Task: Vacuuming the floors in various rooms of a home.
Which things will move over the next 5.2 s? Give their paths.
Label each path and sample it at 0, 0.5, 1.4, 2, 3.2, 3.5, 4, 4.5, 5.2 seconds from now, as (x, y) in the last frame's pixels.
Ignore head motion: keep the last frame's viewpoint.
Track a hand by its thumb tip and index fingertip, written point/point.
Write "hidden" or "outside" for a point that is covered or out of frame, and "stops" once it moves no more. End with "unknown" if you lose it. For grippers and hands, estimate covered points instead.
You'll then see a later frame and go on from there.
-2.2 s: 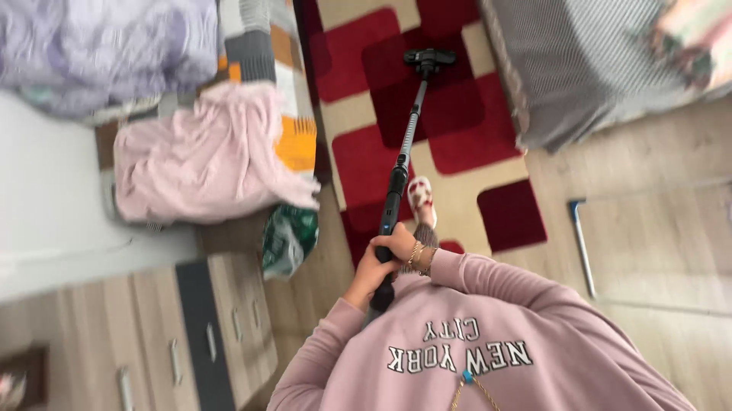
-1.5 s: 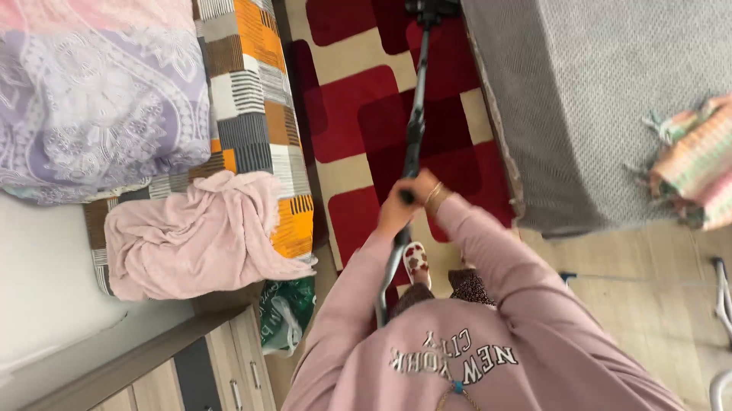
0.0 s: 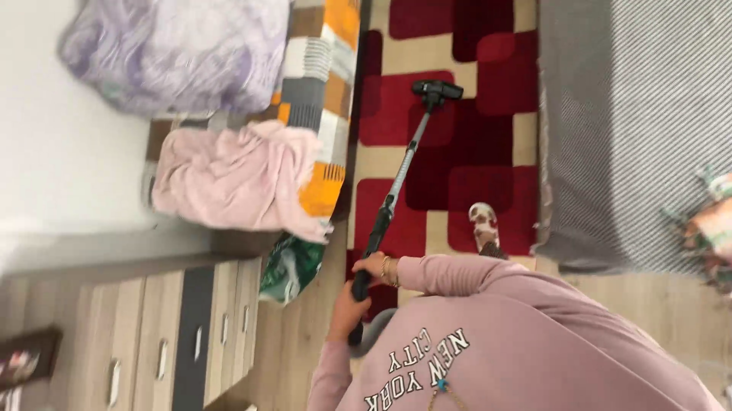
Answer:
black and silver vacuum wand with floor head: (391, 201) (367, 229) (383, 48) (371, 162) (402, 87) (417, 58) (381, 211) (377, 231) (464, 56)
left hand: (369, 299)/(360, 288) (359, 333)/(351, 326) (382, 122)/(373, 113) (360, 260)/(352, 250) (384, 167)/(380, 159) (412, 129)/(406, 123) (334, 322)/(324, 308) (307, 350)/(312, 326) (442, 139)/(438, 133)
right hand: (352, 267)/(358, 269) (336, 301)/(354, 290) (368, 101)/(372, 107) (358, 180)/(362, 187) (434, 172)/(428, 180) (457, 168)/(451, 175) (369, 216)/(368, 224) (358, 244)/(359, 250) (477, 172)/(465, 183)

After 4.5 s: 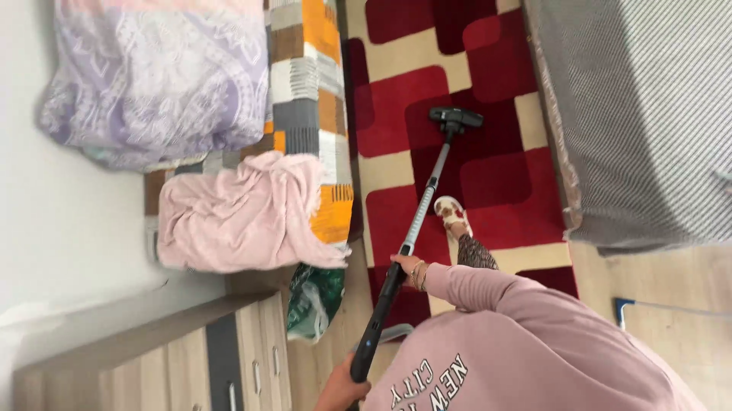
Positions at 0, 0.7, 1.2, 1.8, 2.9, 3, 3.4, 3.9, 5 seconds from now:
black and silver vacuum wand with floor head: (411, 240) (471, 41) (430, 180) (399, 240) (423, 225) (416, 256) (433, 202) (460, 154) (433, 239)
left hand: (368, 383)/(366, 355) (463, 132)/(456, 125) (414, 303)/(391, 277) (376, 371)/(358, 352) (382, 345)/(371, 325) (371, 396)/(358, 365) (391, 316)/(382, 297) (411, 258)/(405, 233) (384, 371)/(372, 348)
right hand: (390, 256)/(393, 262) (503, 159)/(491, 172) (420, 197)/(411, 212) (383, 260)/(381, 272) (403, 234)/(402, 237) (393, 269)/(393, 277) (410, 212)/(409, 216) (442, 164)/(441, 170) (412, 245)/(409, 247)

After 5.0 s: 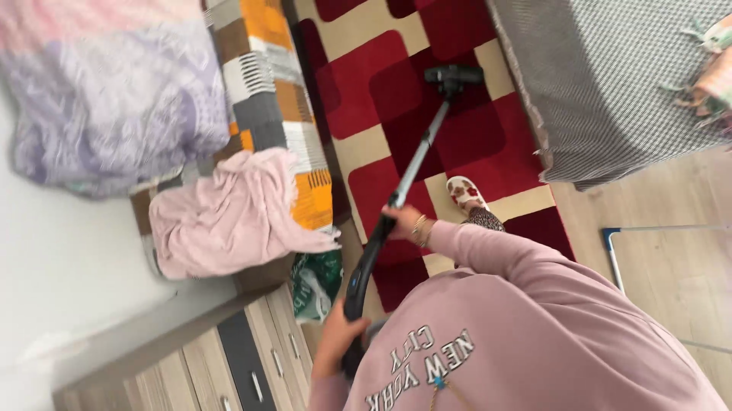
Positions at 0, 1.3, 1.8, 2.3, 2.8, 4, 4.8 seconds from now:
black and silver vacuum wand with floor head: (399, 196) (425, 8) (426, 208) (403, 337) (382, 252) (399, 298) (385, 319)
left hand: (367, 321)/(356, 304) (426, 91)/(415, 82) (426, 332)/(407, 315) outside (393, 369)/(376, 357) outside outside
right hand: (384, 206)/(383, 209) (483, 121)/(478, 124) (415, 200)/(415, 206) (388, 344)/(395, 349) (420, 262)/(421, 261) (387, 295)/(387, 301) (371, 318)/(371, 324)

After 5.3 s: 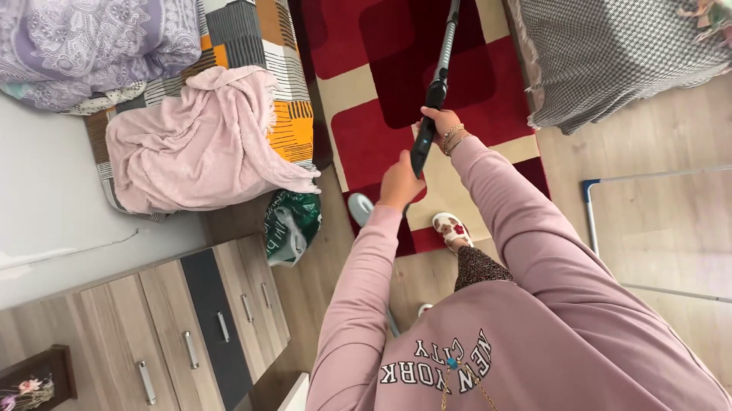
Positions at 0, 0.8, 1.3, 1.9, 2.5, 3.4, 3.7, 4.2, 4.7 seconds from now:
black and silver vacuum wand with floor head: (439, 82) (366, 329) (361, 301) (383, 180) (364, 393) (442, 276) (435, 276) (365, 393) (378, 335)
left hand: (420, 180)/(408, 160) outside outside (400, 281)/(384, 268) outside (390, 403)/(385, 379) outside/(379, 391) outside outside
right hand: (423, 107)/(422, 115) (348, 353)/(352, 357) (347, 322)/(354, 323) (379, 190)/(381, 196) (339, 404)/(342, 410) (417, 279)/(419, 284) (413, 260)/(414, 261) (349, 395)/(357, 394) (368, 341)/(376, 340)

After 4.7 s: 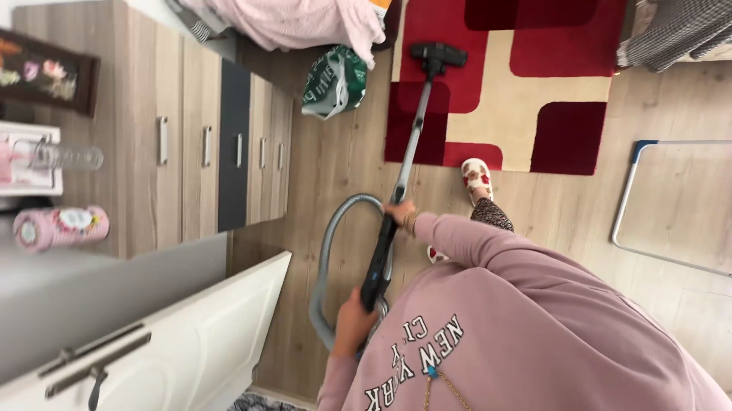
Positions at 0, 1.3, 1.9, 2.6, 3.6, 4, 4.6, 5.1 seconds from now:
black and silver vacuum wand with floor head: (399, 192) outside (397, 189) (363, 242) (333, 282) (371, 279) (436, 177) (378, 232)
left hand: (374, 309)/(364, 292) (490, 88)/(473, 72) (353, 317)/(335, 287) (247, 368)/(250, 337) outside outside/(295, 404) (380, 280)/(372, 271) (320, 368)/(305, 343)
right hand: (381, 205)/(388, 211) (476, 21)/(477, 30) (380, 194)/(381, 199) (350, 230)/(351, 235) (317, 281)/(319, 285) (358, 277)/(362, 280) (423, 187)/(423, 191) (356, 242)/(360, 252)

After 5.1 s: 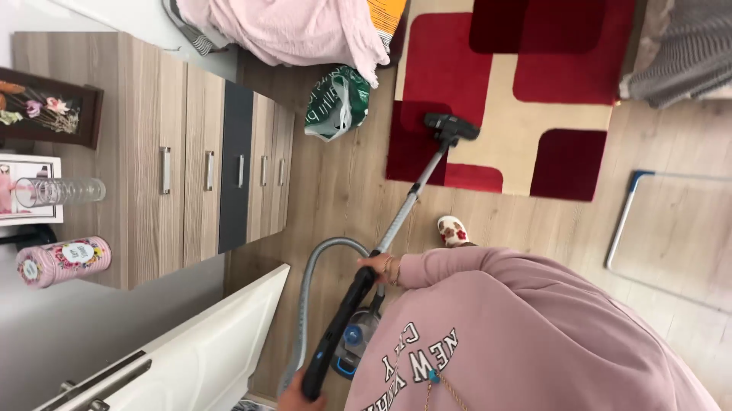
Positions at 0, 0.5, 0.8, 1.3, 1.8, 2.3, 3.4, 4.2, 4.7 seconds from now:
black and silver vacuum wand with floor head: (381, 249) (448, 129) (414, 201) (313, 314) (331, 302) (420, 222) (415, 121) (357, 247) (344, 268)
left hand: (321, 387)/(307, 360) (407, 241)/(396, 228) (343, 308)/(339, 294) outside outside (358, 319)/(352, 306) (367, 203)/(366, 189) (293, 383)/(282, 364) (297, 410)/(289, 385)
right hand: (358, 257)/(361, 266) (435, 131)/(436, 142) (403, 198)/(404, 203) (306, 304)/(306, 313) (327, 287)/(330, 292) (417, 209)/(417, 216) (433, 173)/(434, 178) (346, 243)/(345, 247) (346, 272)/(348, 272)

